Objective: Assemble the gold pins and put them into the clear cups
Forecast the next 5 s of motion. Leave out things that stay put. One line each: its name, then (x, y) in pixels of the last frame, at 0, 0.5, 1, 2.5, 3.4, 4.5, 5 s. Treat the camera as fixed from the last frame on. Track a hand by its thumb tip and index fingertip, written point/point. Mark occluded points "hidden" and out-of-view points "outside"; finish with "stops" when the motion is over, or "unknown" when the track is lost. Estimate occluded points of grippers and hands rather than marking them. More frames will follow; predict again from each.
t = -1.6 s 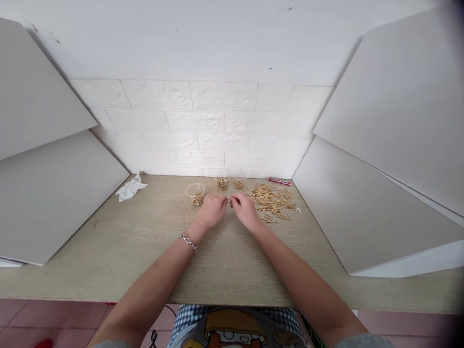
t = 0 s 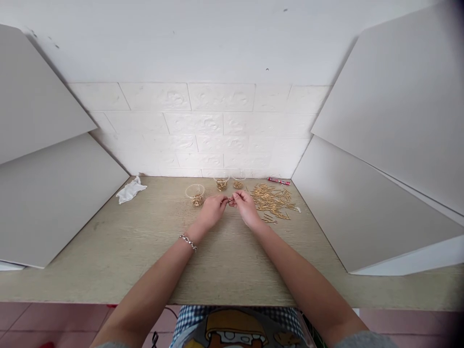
right hand: (233, 193)/(233, 196) (235, 190)/(234, 196) (230, 198)/(230, 200) (229, 198)/(228, 200) (230, 198)/(228, 201) (229, 200)/(228, 204) (229, 201)/(227, 205)

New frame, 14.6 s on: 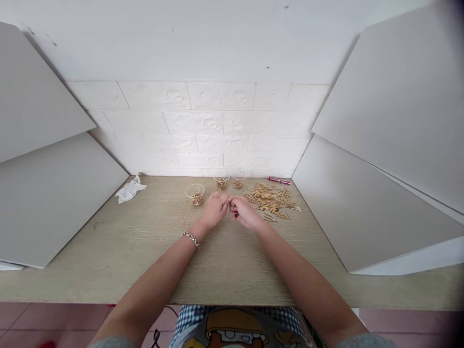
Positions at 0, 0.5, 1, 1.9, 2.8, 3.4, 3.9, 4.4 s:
left hand: (231, 198)/(228, 207) (228, 198)/(225, 206) (226, 195)/(226, 203) (224, 194)/(225, 198) (229, 201)/(233, 200) (229, 201)/(231, 205) (231, 203)/(234, 206) (228, 208)/(231, 211)

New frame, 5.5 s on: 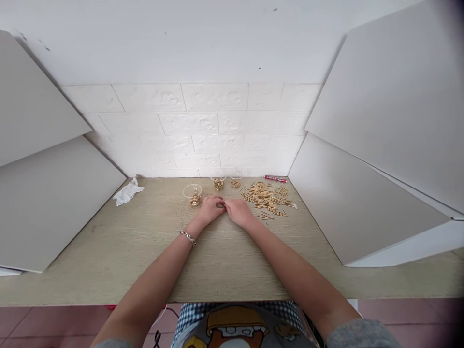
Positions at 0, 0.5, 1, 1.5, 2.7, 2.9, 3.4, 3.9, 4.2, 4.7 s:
left hand: (224, 209)/(227, 209) (224, 207)/(227, 203) (226, 202)/(228, 198) (221, 194)/(222, 192) (223, 195)/(222, 193) (228, 199)/(226, 196) (227, 198)/(230, 201) (231, 203)/(232, 203) stops
right hand: (227, 204)/(224, 208) (228, 201)/(226, 205) (237, 181)/(234, 179) (230, 188)/(235, 187) (234, 184)/(228, 186) (239, 194)/(231, 197) (230, 211)/(224, 202) (232, 212)/(224, 208) (232, 210)/(227, 209) (233, 207)/(228, 204)

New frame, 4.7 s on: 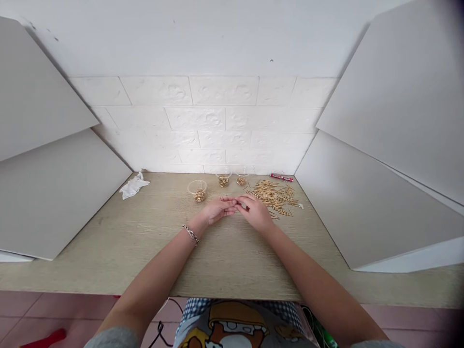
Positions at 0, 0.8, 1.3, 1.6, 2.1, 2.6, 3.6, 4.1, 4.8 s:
right hand: (238, 204)/(233, 201) (238, 202)/(236, 200) (239, 203)/(234, 199) (239, 203)/(235, 200) (238, 203)/(235, 200) (238, 204)/(237, 202) (243, 195)/(244, 202) (241, 199)/(238, 199) (242, 199)/(240, 201)

